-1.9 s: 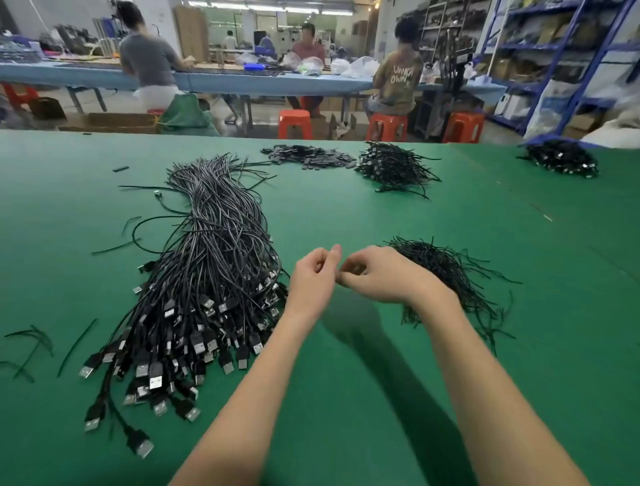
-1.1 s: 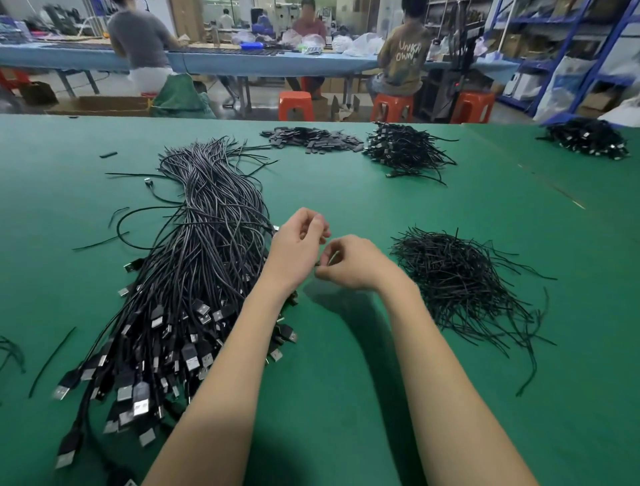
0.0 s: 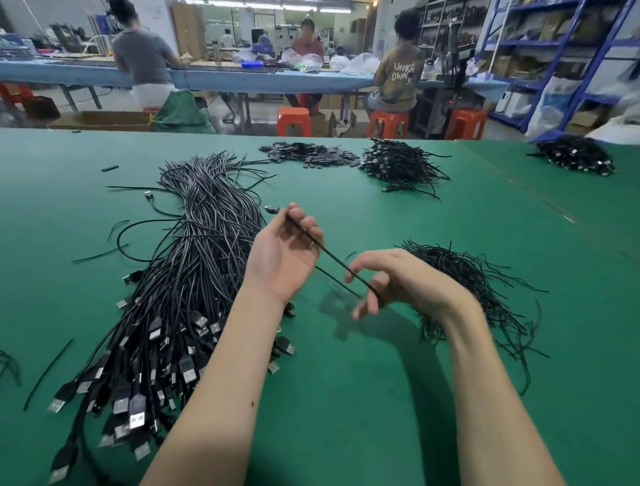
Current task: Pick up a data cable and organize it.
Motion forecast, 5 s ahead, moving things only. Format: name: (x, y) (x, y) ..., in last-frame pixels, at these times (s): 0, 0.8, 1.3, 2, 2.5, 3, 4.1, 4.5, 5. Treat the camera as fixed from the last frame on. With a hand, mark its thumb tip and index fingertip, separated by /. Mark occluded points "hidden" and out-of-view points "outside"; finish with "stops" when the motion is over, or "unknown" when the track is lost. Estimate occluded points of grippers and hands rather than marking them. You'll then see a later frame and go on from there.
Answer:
black USB data cable: (335, 259) (334, 264) (338, 258) (341, 266) (331, 251) (308, 235) (303, 231) (309, 240) (337, 243)
left hand: (293, 207)/(297, 209) (279, 200)/(277, 219) (343, 229)/(371, 245) (346, 244)/(343, 284) (328, 225)/(351, 247) (294, 204)/(329, 210) (287, 206)/(325, 208) (294, 207)/(307, 225) (323, 213)/(329, 246)
right hand: (358, 268)/(349, 289) (365, 281)/(357, 287) (373, 210)/(352, 207) (358, 243)/(352, 247) (358, 224)/(343, 207) (320, 267)/(328, 277) (335, 272)/(319, 270) (331, 266)/(328, 261) (344, 230)/(345, 227)

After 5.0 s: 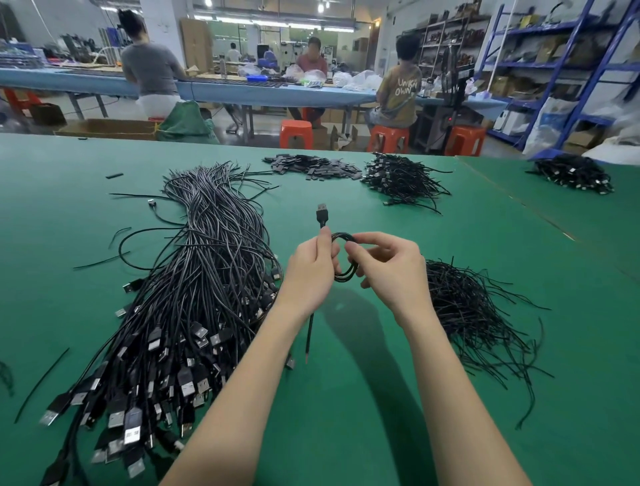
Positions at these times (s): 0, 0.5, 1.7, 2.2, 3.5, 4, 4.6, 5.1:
black USB data cable: (340, 256) (354, 245) (354, 264) (326, 260) (328, 258) (342, 264) (349, 264) (331, 271)
black twist tie: hidden hidden hidden (362, 271) (330, 266) (347, 269) (343, 258) (340, 253)
left hand: (327, 225)/(333, 259) (349, 249)/(356, 254) (344, 260)/(344, 259) (316, 269)/(318, 267) (314, 256)/(320, 265) (335, 258)/(339, 266) (343, 267)/(341, 276) (337, 266)/(338, 255)
right hand: (348, 243)/(348, 239) (355, 241)/(354, 234) (347, 245)/(351, 248) (370, 271)/(373, 268) (339, 267)/(339, 268) (354, 271)/(357, 260) (342, 249)/(333, 236) (341, 258)/(344, 254)

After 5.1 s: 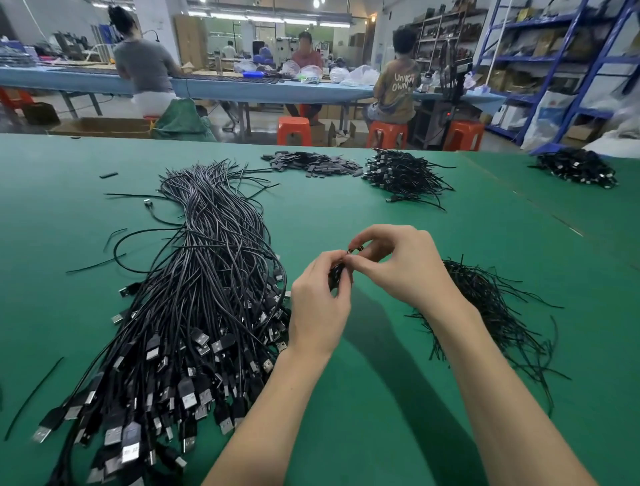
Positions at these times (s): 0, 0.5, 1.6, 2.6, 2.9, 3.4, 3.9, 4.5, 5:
black USB data cable: (337, 273) (342, 265) (328, 247) (333, 252) (330, 251) (331, 251) (333, 249) (339, 238) (340, 248)
black twist tie: (347, 253) (348, 248) (336, 239) (340, 246) (336, 243) (339, 246) (337, 243) (342, 245) (340, 238)
left hand: (343, 267)/(344, 255) (343, 249)/(348, 252) (332, 238)/(333, 233) (338, 244)/(335, 238) (334, 241)/(333, 235) (334, 242)/(332, 238) (334, 243)/(332, 235) (339, 246)/(336, 227) (336, 244)/(335, 237)
right hand: (347, 258)/(351, 254) (352, 252)/(351, 248) (341, 255)/(339, 232) (349, 250)/(349, 250) (337, 250)/(337, 253) (347, 250)/(347, 250) (344, 248)/(340, 244) (344, 249)/(344, 256) (349, 238)/(341, 246)

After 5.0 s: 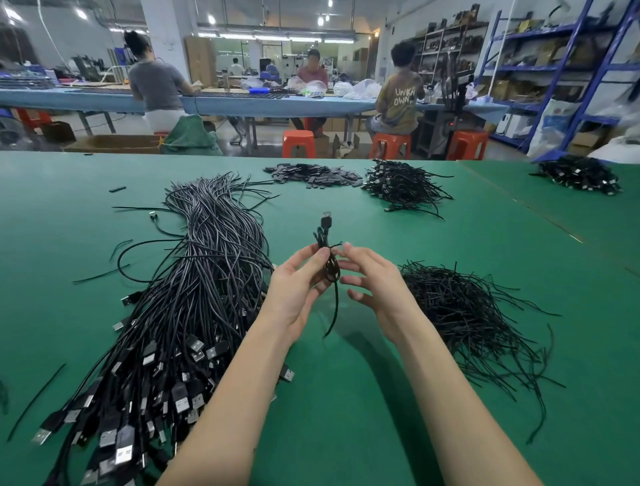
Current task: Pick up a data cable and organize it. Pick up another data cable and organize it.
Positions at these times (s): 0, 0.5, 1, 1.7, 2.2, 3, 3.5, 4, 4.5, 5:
black USB data cable: (328, 257) (339, 250) (344, 229) stops
black USB data cable: hidden hidden hidden hidden hidden (311, 258) (340, 246) (349, 233) (337, 254) (327, 319)
left hand: (328, 253)/(327, 246) (328, 267)/(328, 263) (336, 275)/(336, 276) (321, 268)/(324, 263) (284, 237)/(289, 239) (308, 261)/(307, 256) (333, 252)/(338, 245) (337, 244)/(335, 212) (313, 251)/(312, 272) (423, 299)/(403, 330)
right hand: (340, 247)/(333, 255) (340, 264)/(348, 262) (348, 242)/(343, 234) (334, 266)/(328, 260) (275, 270)/(271, 266) (326, 252)/(325, 265) (329, 271)/(320, 256) (320, 262)/(314, 279) (372, 205)/(363, 243) (379, 218)/(369, 251)

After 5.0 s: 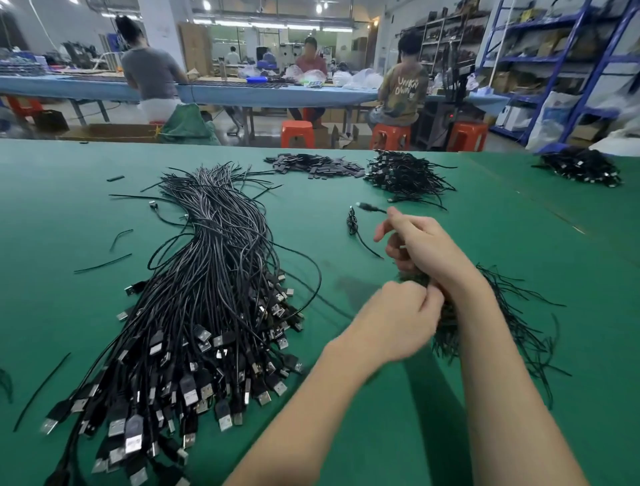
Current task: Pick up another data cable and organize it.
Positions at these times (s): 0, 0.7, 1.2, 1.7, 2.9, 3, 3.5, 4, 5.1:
black USB data cable: (335, 309) (387, 385) (380, 376) (399, 390) (356, 276) (344, 276) (321, 256) (341, 270) (353, 262)
left hand: (433, 289)/(413, 320) (341, 231)/(372, 237) (332, 227)/(369, 235) (336, 228)/(360, 253) (358, 250)/(380, 286) (349, 243)/(376, 272) (311, 216)/(357, 230) (338, 238)/(365, 262) (347, 249)/(354, 264)
right hand: (388, 207)/(378, 241) (331, 251)/(340, 288) (350, 283)/(338, 308) (371, 295)/(371, 306) (380, 240)/(372, 234) (368, 237)/(358, 232) (359, 312)/(352, 298) (357, 254)/(350, 248) (362, 250)/(361, 247)

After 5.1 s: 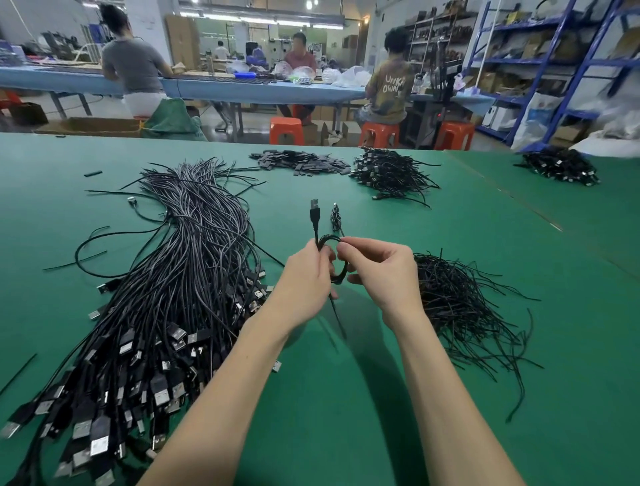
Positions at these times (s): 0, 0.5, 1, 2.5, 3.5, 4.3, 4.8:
black USB data cable: (332, 258) (343, 241) (359, 265) (339, 255) (332, 244) (339, 243) (373, 263)
black twist tie: hidden hidden hidden (344, 234) (319, 246) (335, 243) (359, 252)
left hand: (326, 245)/(333, 259) (334, 268)/(349, 251) (346, 252)/(345, 258) (328, 254)/(331, 260) (320, 247)/(330, 259) (327, 243)/(334, 248) (365, 266)/(357, 272)
right hand: (341, 246)/(340, 242) (321, 234)/(330, 232) (345, 234)/(356, 249) (368, 229)/(373, 218) (342, 258)/(338, 254) (353, 254)/(352, 243) (366, 256)/(344, 245)

